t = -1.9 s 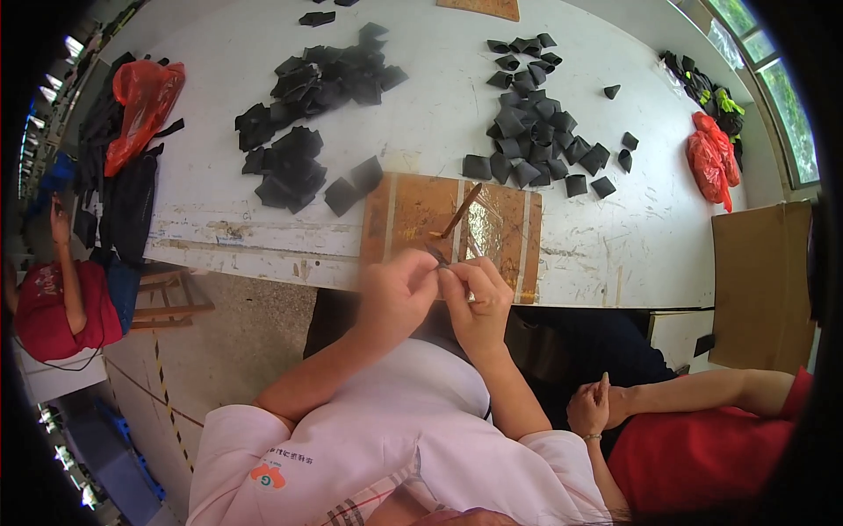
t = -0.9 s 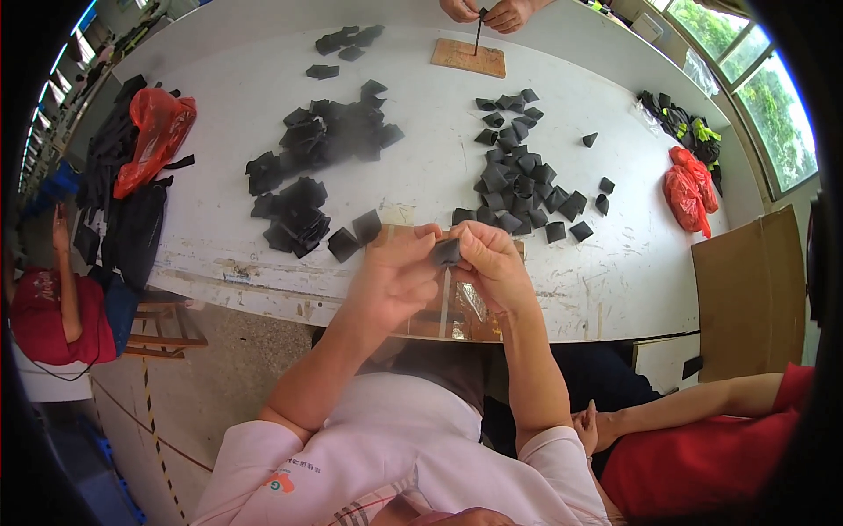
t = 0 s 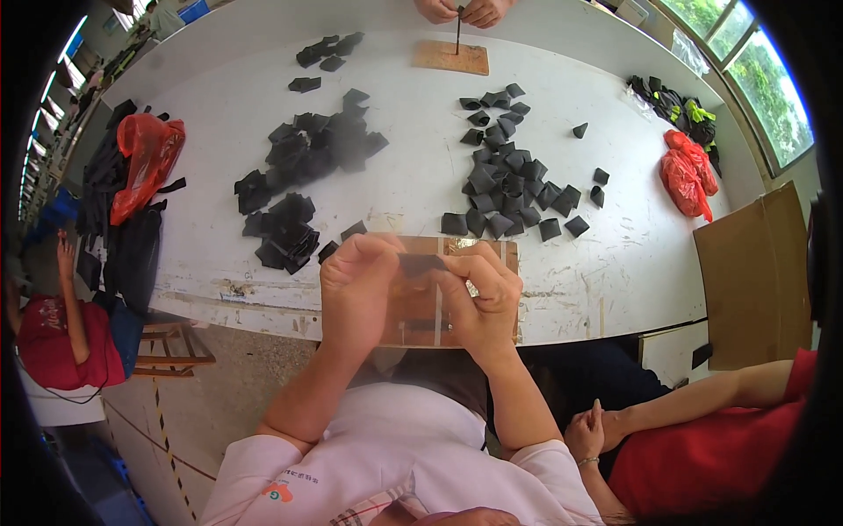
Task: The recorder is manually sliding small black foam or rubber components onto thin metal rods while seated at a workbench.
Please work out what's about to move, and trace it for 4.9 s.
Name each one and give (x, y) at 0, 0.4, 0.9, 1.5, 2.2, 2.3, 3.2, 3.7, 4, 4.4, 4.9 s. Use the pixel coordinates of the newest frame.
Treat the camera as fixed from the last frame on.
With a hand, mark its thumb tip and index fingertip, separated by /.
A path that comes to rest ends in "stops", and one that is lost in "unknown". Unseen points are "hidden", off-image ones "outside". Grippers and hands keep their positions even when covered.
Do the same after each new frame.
black fabric sleeve piece: (354, 231) (354, 231) (360, 232) (444, 329) (426, 313) (427, 307) (434, 250) (437, 261) (420, 249) (443, 253) (496, 191)
black fabric sleeve piece: (328, 251) (328, 251) (328, 251) (328, 251) (328, 251) (328, 251) (328, 251) (328, 251) (328, 251) (337, 247) (345, 244)
left hand: (389, 251)/(391, 257) (394, 252)/(396, 253) (353, 232)/(345, 225) (421, 333)/(422, 312) (423, 324)/(420, 316) (414, 317)/(412, 311) (389, 243)/(410, 229) (429, 254)/(433, 232) (385, 239)/(391, 238) (368, 238)/(363, 230) (337, 248)/(330, 244)
right hand: (435, 273)/(443, 261) (434, 263)/(440, 255) (459, 293)/(450, 295) (450, 302)/(444, 304) (425, 322)/(434, 311) (424, 321)/(429, 312) (447, 221)/(445, 253) (431, 285)/(460, 240) (433, 266)/(446, 248) (468, 251)/(473, 250) (396, 318)/(401, 310)

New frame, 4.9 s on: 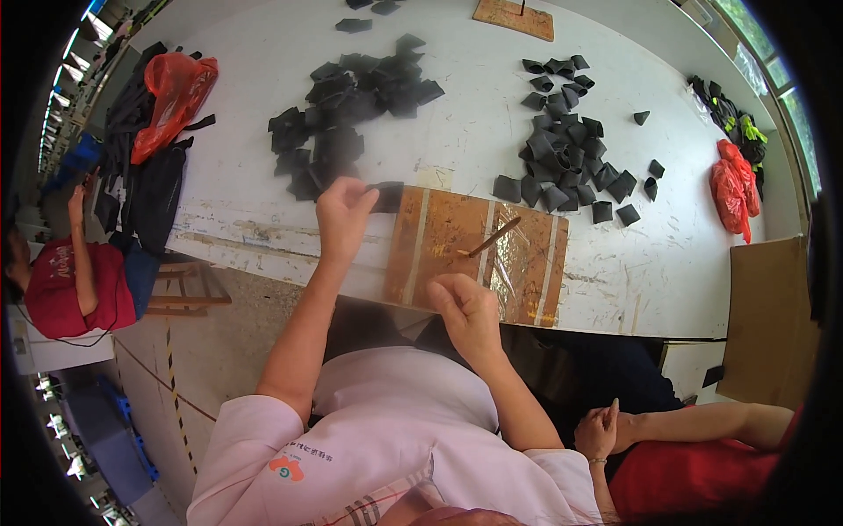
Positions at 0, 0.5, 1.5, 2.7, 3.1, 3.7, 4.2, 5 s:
black fabric sleeve piece: (552, 167) (600, 120) stops
black fabric sleeve piece: (386, 197) (461, 302) (471, 257) (514, 236) (494, 223) (491, 223) hidden hidden
left hand: (375, 201)/(367, 195) (439, 267)/(446, 269) (446, 265)/(447, 253) (505, 222)/(511, 197) (453, 204)/(463, 204) (489, 233)/(489, 241) (354, 165)/(339, 168) (428, 272)/(431, 269)
right hand: (435, 285)/(440, 276) (472, 280)/(464, 282) (476, 271)/(480, 261) (494, 247)/(521, 214) (499, 238)/(516, 233) (508, 230)/(522, 233) (534, 253)/(524, 254) (460, 264)/(453, 266)

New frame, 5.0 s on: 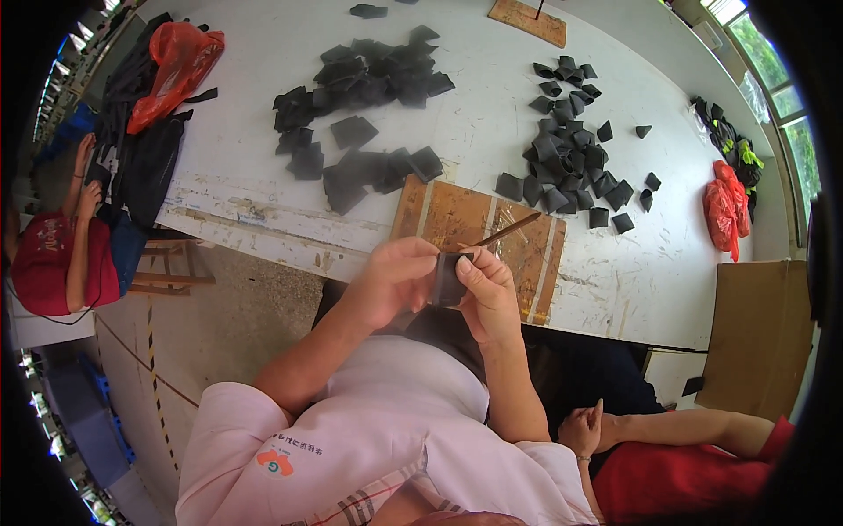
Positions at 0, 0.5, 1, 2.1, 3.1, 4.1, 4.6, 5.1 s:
black fabric sleeve piece: (449, 279) (457, 286) (462, 256) (500, 221) (499, 212) (607, 169) hidden hidden
left hand: (434, 263)/(436, 260) (444, 277)/(443, 277) (448, 262)/(448, 256) (480, 197)/(494, 191) (462, 201)/(468, 190) (478, 213)/(487, 185) (348, 400)/(349, 380) (353, 402)/(357, 377)
right hand: (465, 258)/(458, 259) (457, 267)/(456, 268) (462, 274)/(467, 266) (527, 199)/(515, 225) (509, 233)/(524, 222) (618, 194)/(601, 193) (417, 392)/(417, 386) (422, 373)/(407, 358)

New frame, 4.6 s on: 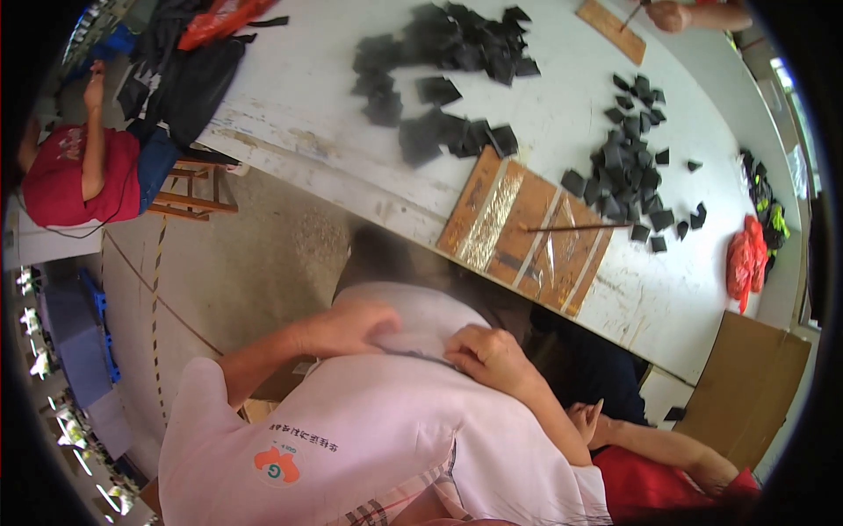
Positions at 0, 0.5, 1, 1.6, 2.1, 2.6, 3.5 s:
left hand: (383, 355)/(388, 334) (384, 356)/(391, 331) (372, 350)/(375, 337) (373, 354)/(381, 344) (305, 409)/(307, 404) (274, 490)/(282, 487) (182, 416)/(193, 410)
right hand: (454, 358)/(456, 352) (462, 340)/(451, 323) (460, 349)/(438, 336) (453, 363)/(444, 335) (568, 397)/(560, 406) (593, 410)/(584, 416) (590, 380)/(579, 386)

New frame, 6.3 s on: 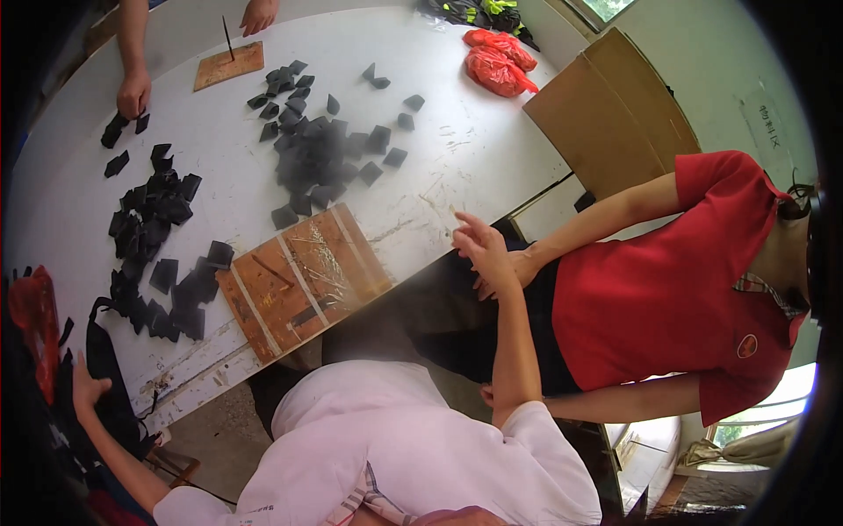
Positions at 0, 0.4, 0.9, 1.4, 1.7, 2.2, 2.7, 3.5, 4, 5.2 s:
black fabric sleeve piece: (220, 254) (220, 254) (220, 254) (220, 254) (220, 254) (220, 254) (220, 254) (293, 301) (325, 310) (280, 273)
left hand: (102, 391)/(79, 353) (217, 285)/(207, 275) (221, 493)/(234, 499) unknown
right hand: (465, 287)/(465, 270) (439, 350)/(436, 344) (423, 335)/(422, 338) (398, 341)/(398, 337) (384, 354)/(380, 345) (382, 346)/(376, 342) (370, 350)/(366, 342) (290, 304)/(290, 299) (320, 280)/(317, 283) (285, 249)/(295, 270)

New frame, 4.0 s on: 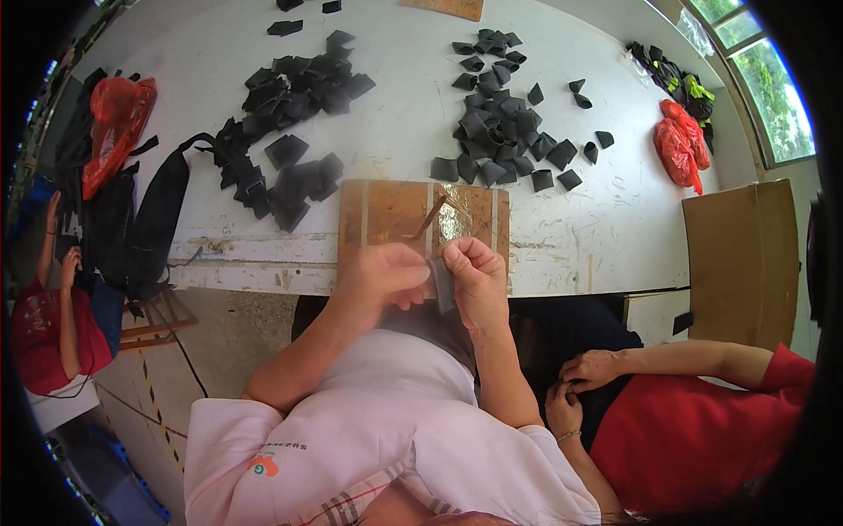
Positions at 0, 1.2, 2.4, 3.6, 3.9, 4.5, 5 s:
black fabric sleeve piece: (441, 283) (432, 225) (424, 210) hidden hidden hidden hidden
black fabric sleeve piece: hidden hidden hidden hidden (399, 246) (418, 266) (418, 242)
left hand: (422, 270)/(424, 273) (398, 209)/(409, 201) (397, 212)/(401, 197) (280, 152)/(269, 152) (379, 236)/(372, 221) (413, 263)/(413, 265) (411, 251)/(410, 247)
right hand: (449, 250)/(445, 251) (456, 205)/(451, 231) (442, 220)/(446, 203) (492, 222)/(475, 232) (398, 254)/(400, 244) (421, 252)/(424, 250) (419, 257)/(427, 252)

